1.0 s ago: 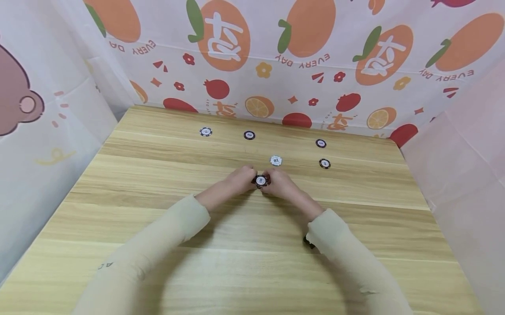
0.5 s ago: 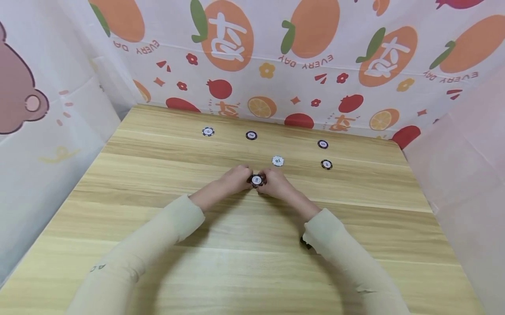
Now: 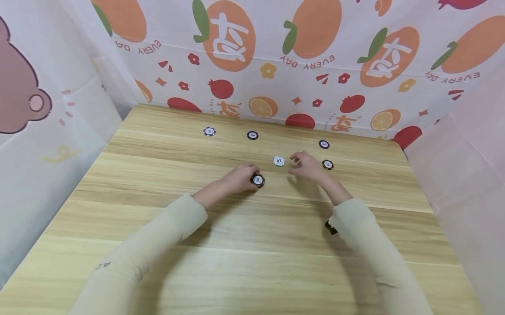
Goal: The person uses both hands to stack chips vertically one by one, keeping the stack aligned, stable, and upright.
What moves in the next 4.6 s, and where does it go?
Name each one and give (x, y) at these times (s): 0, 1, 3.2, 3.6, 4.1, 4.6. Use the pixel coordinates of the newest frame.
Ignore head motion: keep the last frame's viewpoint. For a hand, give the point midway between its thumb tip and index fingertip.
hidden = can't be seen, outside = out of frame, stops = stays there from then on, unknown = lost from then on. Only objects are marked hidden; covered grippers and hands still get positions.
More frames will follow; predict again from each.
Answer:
black poker chip: (327, 164) (326, 164) (325, 166) (322, 168) (314, 168) (306, 170)
right hand: (276, 165) (313, 163) (307, 167) (305, 168) (297, 169) (287, 172)

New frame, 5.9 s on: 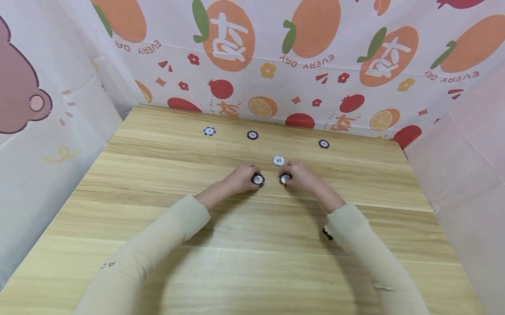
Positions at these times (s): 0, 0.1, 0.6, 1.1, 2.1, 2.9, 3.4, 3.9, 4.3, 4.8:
black poker chip: (286, 179) (284, 180) (284, 181) (284, 180) (274, 179) (263, 178) (259, 179) stops
right hand: (268, 178) (267, 179) (268, 182) (266, 181) (255, 181) (244, 181) (239, 180) (239, 180) (239, 179) (249, 181)

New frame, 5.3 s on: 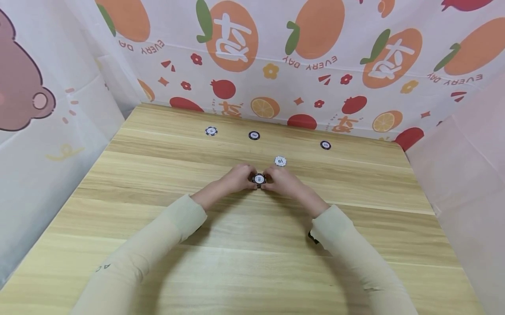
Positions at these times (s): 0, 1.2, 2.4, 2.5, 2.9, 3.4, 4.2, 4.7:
right hand: (249, 182) (266, 159) (262, 162) (262, 162) (262, 162) (262, 165) (262, 169) (259, 172)

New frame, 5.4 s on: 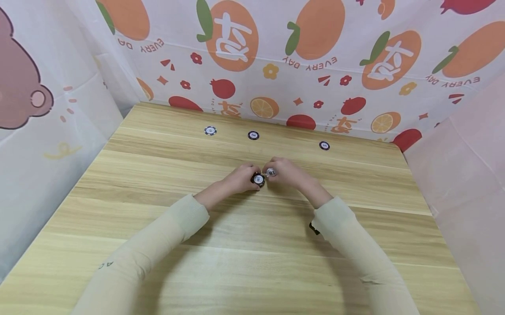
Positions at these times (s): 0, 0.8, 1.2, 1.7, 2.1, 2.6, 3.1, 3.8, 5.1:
white poker chip marked 10: (271, 172) (261, 177) stops
right hand: (252, 176) (243, 179) (241, 180) (239, 179) (241, 178) (248, 181) (249, 180) (304, 149) (310, 151)

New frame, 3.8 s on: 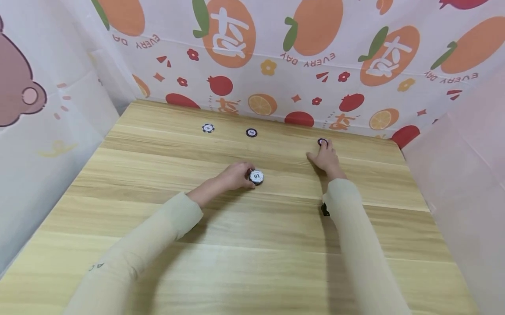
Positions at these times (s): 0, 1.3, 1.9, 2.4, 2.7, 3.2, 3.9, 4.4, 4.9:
purple poker chip: (322, 142) (320, 149) (316, 149) (311, 152) (307, 154) (300, 158) (294, 162) (289, 164) (280, 166)
right hand: (303, 146) (308, 148) (303, 151) (296, 154) (291, 156) (284, 159) (277, 165) (272, 168) (263, 170)

